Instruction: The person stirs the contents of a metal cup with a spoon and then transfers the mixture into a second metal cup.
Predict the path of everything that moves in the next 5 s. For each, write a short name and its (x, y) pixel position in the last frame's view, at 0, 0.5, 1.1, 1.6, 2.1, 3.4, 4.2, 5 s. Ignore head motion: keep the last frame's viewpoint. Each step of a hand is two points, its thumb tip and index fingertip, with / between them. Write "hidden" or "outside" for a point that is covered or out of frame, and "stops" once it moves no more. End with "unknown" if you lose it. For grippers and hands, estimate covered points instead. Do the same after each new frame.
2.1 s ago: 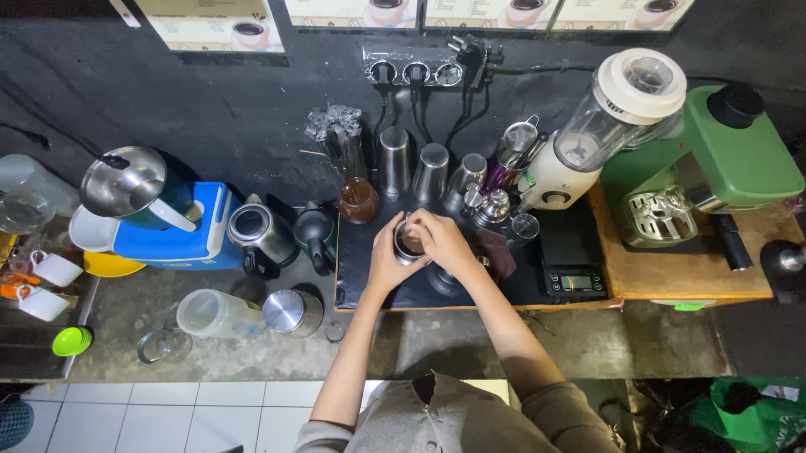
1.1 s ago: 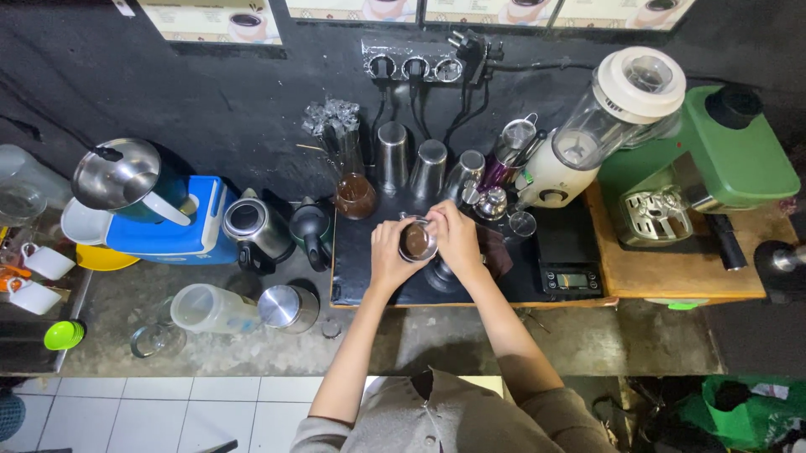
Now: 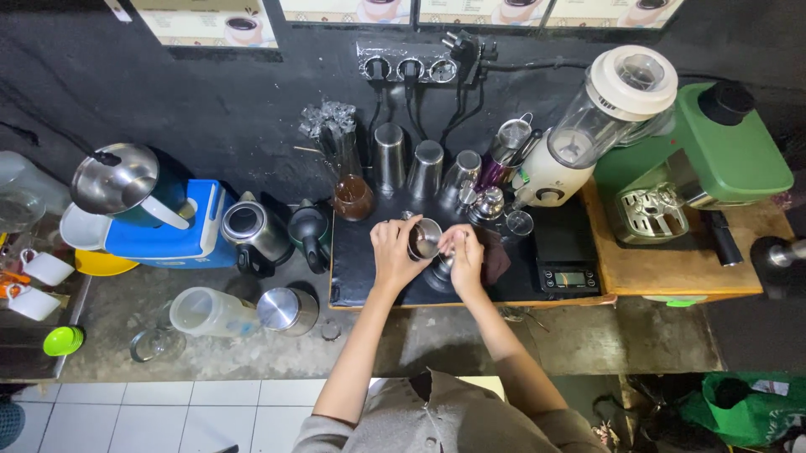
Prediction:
left hand: (430, 254)/(419, 217) (431, 255)/(419, 218) (431, 255)/(415, 219) (428, 255)/(417, 217) (426, 254)/(415, 215) (428, 254)/(405, 216) stops
right hand: (459, 229)/(446, 236) (467, 235)/(455, 240) (440, 241)/(435, 244) (423, 233)/(424, 233) (427, 224)/(425, 228) (422, 224)/(414, 237) (428, 223)/(420, 228) (427, 218)/(422, 233)

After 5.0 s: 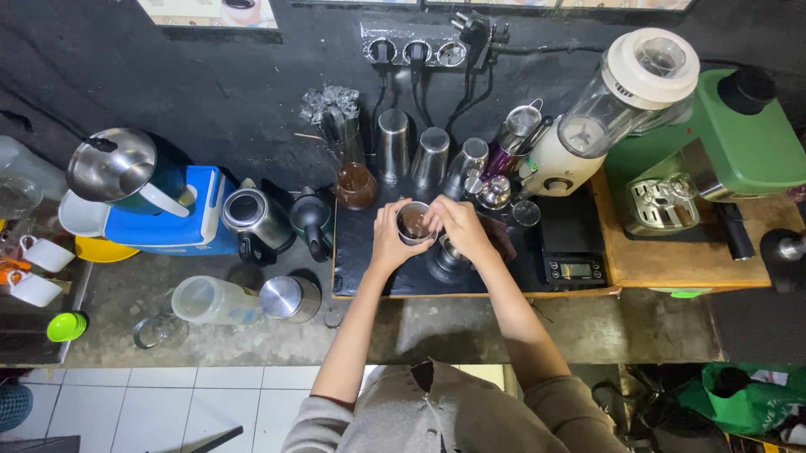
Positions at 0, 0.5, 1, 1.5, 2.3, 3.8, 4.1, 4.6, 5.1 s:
right hand: (435, 203)/(430, 218) (412, 205)/(412, 207) (419, 193)/(421, 194) (409, 194)/(408, 209) (413, 199)/(415, 200) (431, 181)/(425, 190) (430, 190)/(431, 197) (431, 198)/(426, 209) (434, 195)/(430, 204)

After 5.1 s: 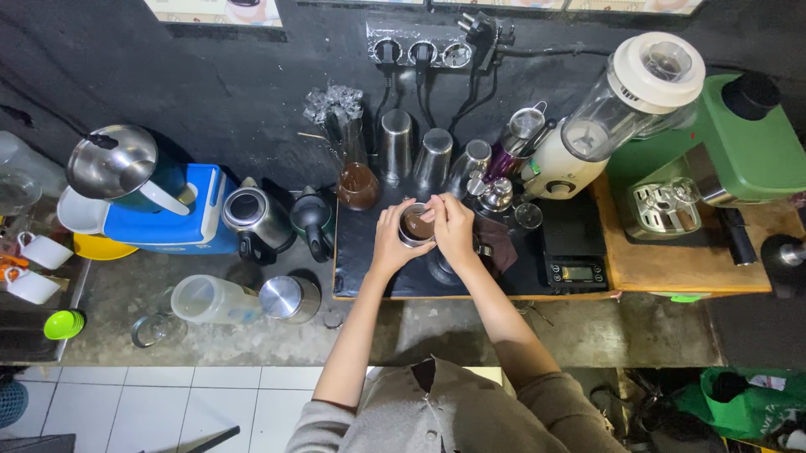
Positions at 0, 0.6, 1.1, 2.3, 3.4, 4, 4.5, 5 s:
left hand: (433, 244)/(413, 200) (428, 245)/(408, 196) (422, 242)/(406, 191) (423, 242)/(408, 195) (422, 238)/(401, 190) stops
right hand: (434, 197)/(431, 205) (431, 196)/(423, 207) (427, 196)/(418, 209) (425, 200)/(417, 212) (424, 204)/(415, 217) (434, 199)/(427, 216) stops

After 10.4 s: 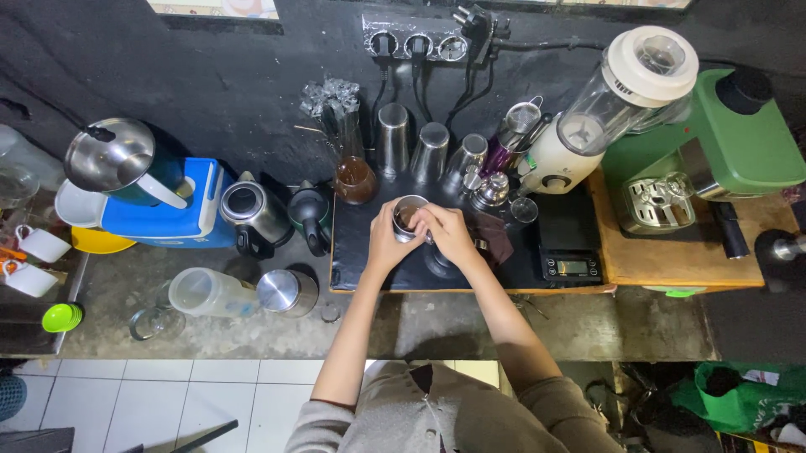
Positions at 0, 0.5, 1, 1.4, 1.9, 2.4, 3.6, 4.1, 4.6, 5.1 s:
right hand: (421, 211)/(415, 222) (433, 205)/(427, 216) (430, 204)/(423, 217) (431, 203)/(427, 216) (410, 210)/(412, 209) (414, 202)/(415, 203) (429, 183)/(430, 194) (432, 189)/(427, 194) (423, 195)/(418, 208) (423, 204)/(422, 212)

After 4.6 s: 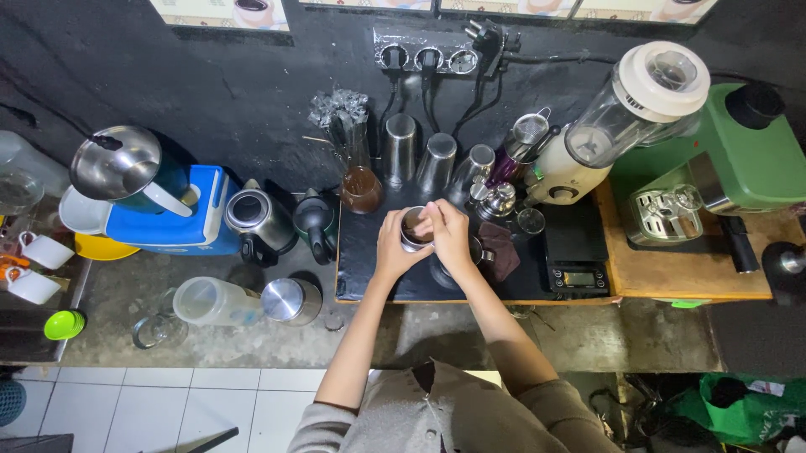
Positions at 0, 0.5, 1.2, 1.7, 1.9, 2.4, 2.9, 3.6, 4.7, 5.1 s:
right hand: (429, 203)/(424, 216) (429, 212)/(427, 220) (423, 198)/(419, 211) (430, 200)/(429, 202) (430, 196)/(425, 207) (429, 199)/(425, 216) (425, 201)/(426, 206) (421, 213)/(420, 215) (447, 214)/(439, 217) (438, 214)/(427, 225)

